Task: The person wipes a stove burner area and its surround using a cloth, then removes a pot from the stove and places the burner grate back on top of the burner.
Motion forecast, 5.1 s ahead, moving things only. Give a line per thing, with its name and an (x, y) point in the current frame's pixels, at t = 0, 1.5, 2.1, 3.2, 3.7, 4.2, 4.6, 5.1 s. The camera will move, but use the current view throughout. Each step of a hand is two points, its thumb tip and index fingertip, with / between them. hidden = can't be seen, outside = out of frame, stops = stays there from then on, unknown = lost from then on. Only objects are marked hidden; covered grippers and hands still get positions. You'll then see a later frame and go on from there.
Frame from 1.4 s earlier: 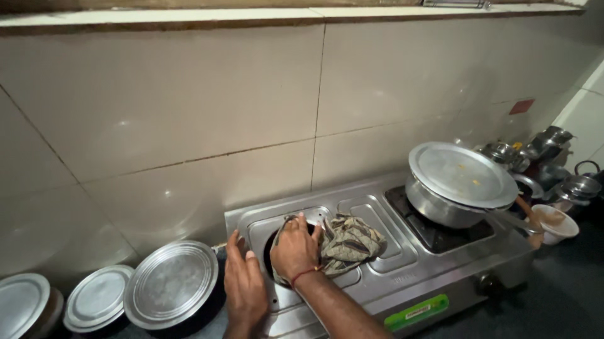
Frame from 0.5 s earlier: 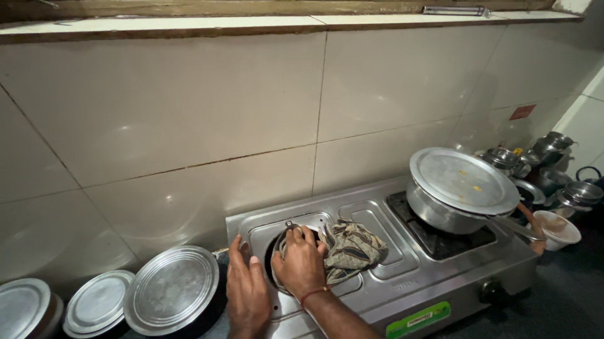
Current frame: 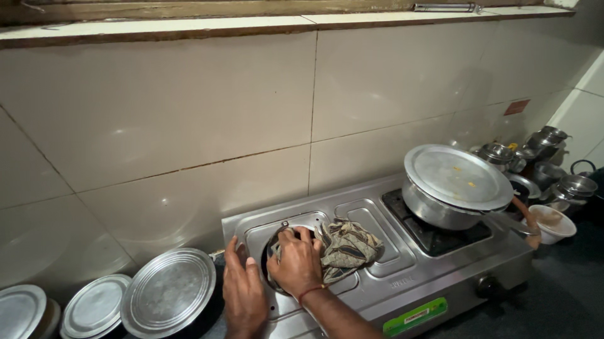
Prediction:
patterned grey-beige cloth: (340, 248) (343, 231) (346, 241) (341, 231) (334, 214) (283, 218) (271, 219) (267, 245)
left hand: (249, 260)/(234, 237) (253, 259)/(237, 237) (278, 263)/(264, 233) (265, 260)/(248, 232) (269, 258)/(248, 231) (251, 259)/(227, 232) (245, 260)/(219, 234) (235, 262)/(214, 237)
right hand: (272, 258)/(279, 242) (302, 222)/(335, 185) (315, 262)/(314, 216) (327, 238)/(331, 224) (315, 215)/(312, 207) (265, 226)/(259, 221) (257, 226)/(248, 219) (250, 268)/(238, 261)

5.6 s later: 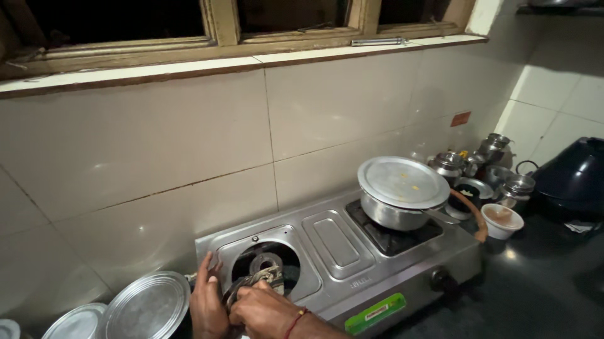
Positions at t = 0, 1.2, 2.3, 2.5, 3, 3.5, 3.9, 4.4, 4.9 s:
patterned grey-beige cloth: (255, 285) (325, 292) (403, 237) (387, 230) (396, 220) (442, 237) stops
aluminium pot with plate lid and ladle: (401, 193) (401, 193) (401, 193) (401, 193) (401, 193) (401, 193) (407, 184) (402, 188) (407, 183)
left hand: (210, 279)/(206, 253) (273, 301)/(256, 266) (358, 266)/(347, 233) (356, 260)/(344, 231) (359, 258)/(350, 227) (355, 198)/(344, 204) (368, 187)/(357, 195) (374, 191)/(355, 195) (376, 186)/(366, 190)
right hand: (249, 325)/(242, 328) (311, 316)/(292, 318) (365, 257)/(356, 248) (355, 242)/(348, 238) (359, 247)/(351, 222) (455, 205)/(445, 216) (437, 175)/(430, 185) (433, 171)/(432, 182) (436, 169)/(431, 179)

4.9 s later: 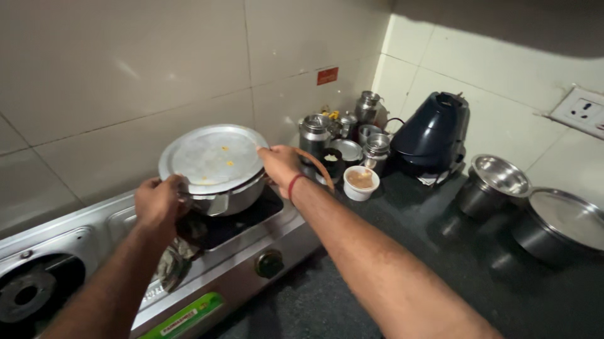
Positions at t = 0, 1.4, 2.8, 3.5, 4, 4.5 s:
patterned grey-beige cloth: (179, 256) (179, 256) (179, 256) (179, 256) (179, 256) (156, 261)
aluminium pot with plate lid and ladle: (216, 169) (271, 189) (533, 301) (567, 297) outside outside
left hand: (180, 178)/(176, 182) (228, 180)/(214, 175) (441, 272)/(427, 258) (418, 238)/(396, 231) (320, 248)/(312, 215) (258, 245)/(252, 212)
right hand: (258, 147)/(257, 160) (319, 169)/(318, 185) (523, 305)/(514, 312) (498, 266)/(510, 256) (366, 247)/(370, 225) (269, 242)/(271, 216)

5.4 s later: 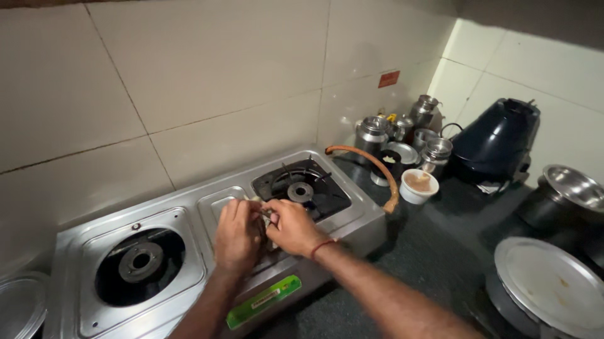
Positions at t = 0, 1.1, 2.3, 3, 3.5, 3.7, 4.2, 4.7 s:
patterned grey-beige cloth: (262, 224) (284, 202) (264, 206) (262, 204) (267, 199) (259, 192) (259, 196) (255, 184)
left hand: (257, 218)/(257, 208) (278, 225)/(270, 199) (270, 214)/(253, 188) (264, 212)/(253, 185) (266, 217)/(255, 188) (267, 225)/(257, 192) (265, 217)/(249, 190) (267, 218)/(252, 191)
right hand: (271, 225)/(265, 212) (279, 225)/(282, 196) (266, 188)/(262, 182) (264, 203)/(260, 196) (261, 195)/(261, 186) (260, 185)/(260, 176) (263, 198)/(258, 188) (258, 179)/(259, 168)

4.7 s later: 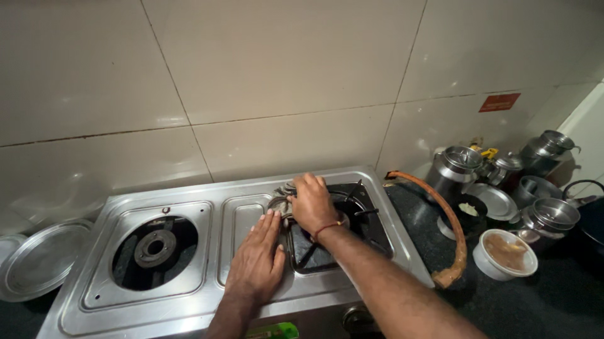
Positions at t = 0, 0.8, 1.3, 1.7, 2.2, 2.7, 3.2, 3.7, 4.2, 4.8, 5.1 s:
patterned grey-beige cloth: (285, 201) (283, 208) (286, 212) (285, 205) (285, 212) (286, 200) (287, 209) (286, 202) (285, 209) stops
left hand: (281, 247)/(274, 212) (282, 245)/(272, 211) (276, 246)/(261, 215) stops
right hand: (289, 197)/(294, 185) (286, 206)/(289, 192) (292, 212)/(294, 196) (291, 201)/(295, 185) (294, 215)/(294, 195) (294, 198)/(299, 183) (293, 213)/(297, 193) (291, 199)/(295, 183) (292, 208)/(294, 190) stops

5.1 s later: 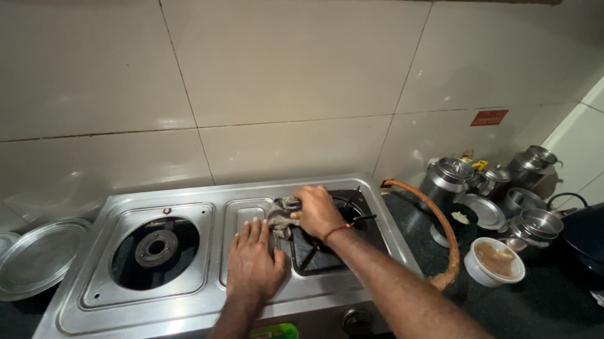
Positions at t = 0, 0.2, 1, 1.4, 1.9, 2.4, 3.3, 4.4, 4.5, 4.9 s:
right hand: (292, 215)/(295, 198) (295, 202)/(296, 187) (293, 210)/(298, 194) (294, 211)/(298, 195) (295, 208)/(297, 193) (299, 220)/(299, 200) (295, 218)/(295, 199) (299, 204)/(299, 190) (298, 207)/(298, 191) (296, 218)/(297, 199)

